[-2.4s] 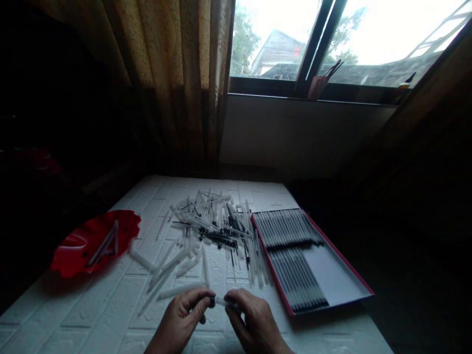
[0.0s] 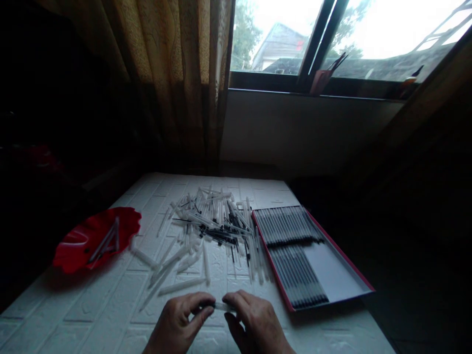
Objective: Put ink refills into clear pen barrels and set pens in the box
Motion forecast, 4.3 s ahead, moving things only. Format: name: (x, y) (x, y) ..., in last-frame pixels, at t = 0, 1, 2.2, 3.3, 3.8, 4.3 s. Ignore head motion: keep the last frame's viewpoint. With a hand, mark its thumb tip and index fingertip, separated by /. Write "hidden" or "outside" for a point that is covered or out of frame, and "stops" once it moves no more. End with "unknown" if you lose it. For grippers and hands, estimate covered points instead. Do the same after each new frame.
clear pen with black end: (221, 306) (221, 305) (221, 305) (223, 291) (245, 293) (241, 288)
left hand: (211, 310)/(216, 305) (212, 306)/(214, 305) (211, 305)/(214, 303) (209, 297)/(209, 293) (198, 276)/(203, 269) (191, 263)/(194, 260)
right hand: (234, 315)/(224, 307) (232, 313)/(227, 303) (231, 311)/(226, 300) (241, 305)/(236, 297) (246, 281)/(241, 287) (243, 292)/(236, 281)

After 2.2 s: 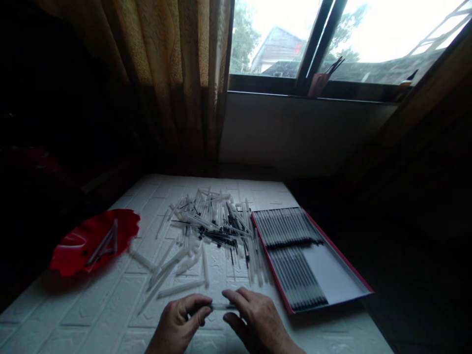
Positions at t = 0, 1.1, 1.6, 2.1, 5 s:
clear pen with black end: (221, 307) (223, 293) (245, 294) (240, 290) (318, 274)
left hand: (211, 307)/(213, 305) (208, 299)/(208, 295) (197, 278)/(202, 270) (190, 265)/(193, 262) unknown
right hand: (230, 313)/(225, 302) (240, 307)/(235, 298) (246, 282)/(240, 288) (242, 293)/(235, 282) (315, 263)/(312, 264)

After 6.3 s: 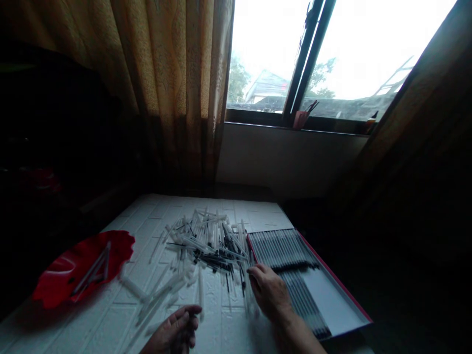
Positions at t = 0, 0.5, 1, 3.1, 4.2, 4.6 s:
clear pen barrel: hidden hidden hidden (188, 304) (200, 317) (200, 318)
small black end plug: hidden hidden hidden hidden (245, 280) (225, 325)
left hand: (192, 313)/(198, 311) (190, 309)/(197, 307) (191, 309)/(197, 306) (187, 297)/(184, 295) (202, 318)/(197, 310) (205, 321)/(198, 310)
right hand: (254, 275)/(247, 275) (240, 259)/(237, 263) (241, 257)/(236, 260) (243, 338)/(243, 350) (246, 286)/(243, 287) (224, 327)/(223, 323)

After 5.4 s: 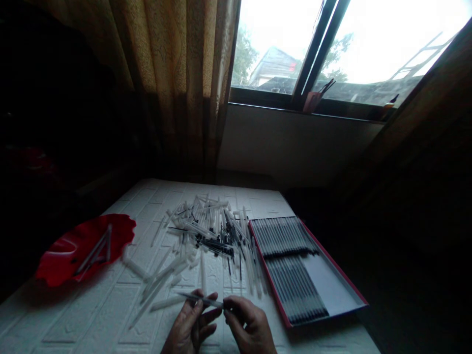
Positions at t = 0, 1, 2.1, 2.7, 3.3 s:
right hand: (225, 310)/(222, 305) (228, 305)/(229, 323) (229, 310)/(228, 320) (226, 313)/(226, 311) (231, 314)/(228, 315)

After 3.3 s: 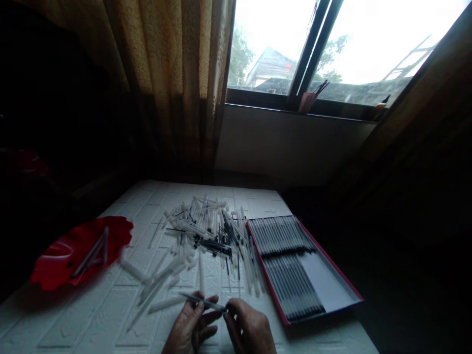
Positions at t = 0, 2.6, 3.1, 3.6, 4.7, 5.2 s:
clear pen barrel: (204, 302) (218, 317) (217, 320) (215, 340) (321, 270) (318, 282)
clear pen cap: hidden (205, 298) (202, 312) hidden hidden hidden
left hand: (205, 299)/(202, 295) (203, 291)/(203, 291) (209, 313)/(206, 312) (199, 343)/(210, 348) unknown

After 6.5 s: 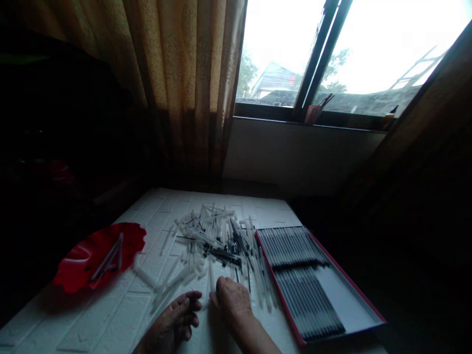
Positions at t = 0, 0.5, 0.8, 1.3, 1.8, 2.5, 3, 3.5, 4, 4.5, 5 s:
clear pen barrel: (212, 280) (216, 279) (219, 316) (219, 303) (217, 304) (221, 308) (221, 318) (212, 302) (207, 294) (210, 296) (219, 300)
thin black ink refill: (249, 278) (249, 278) (249, 278) (249, 275) (243, 290) (251, 304) hidden hidden hidden hidden hidden
small black end plug: hidden hidden hidden hidden hidden hidden hidden hidden hidden (231, 272) (236, 284)
left hand: (191, 299)/(199, 296) (198, 313)/(205, 305) (210, 327)/(217, 310) (215, 316)/(217, 306) (212, 318)/(214, 303) (213, 320)/(218, 305) (217, 332)/(226, 319) (209, 314)/(213, 303) (205, 303)/(209, 298) (208, 306)/(211, 301) (211, 317)/(217, 301)
right hand: (217, 293)/(219, 290) (230, 299)/(225, 296) (230, 317)/(223, 318) (252, 284)/(254, 288) (258, 297)/(250, 297) (270, 306)/(260, 311) (233, 309)/(225, 292) (239, 266)/(231, 267) (228, 266)/(223, 266) (231, 270)/(226, 273) (240, 281)/(236, 281)

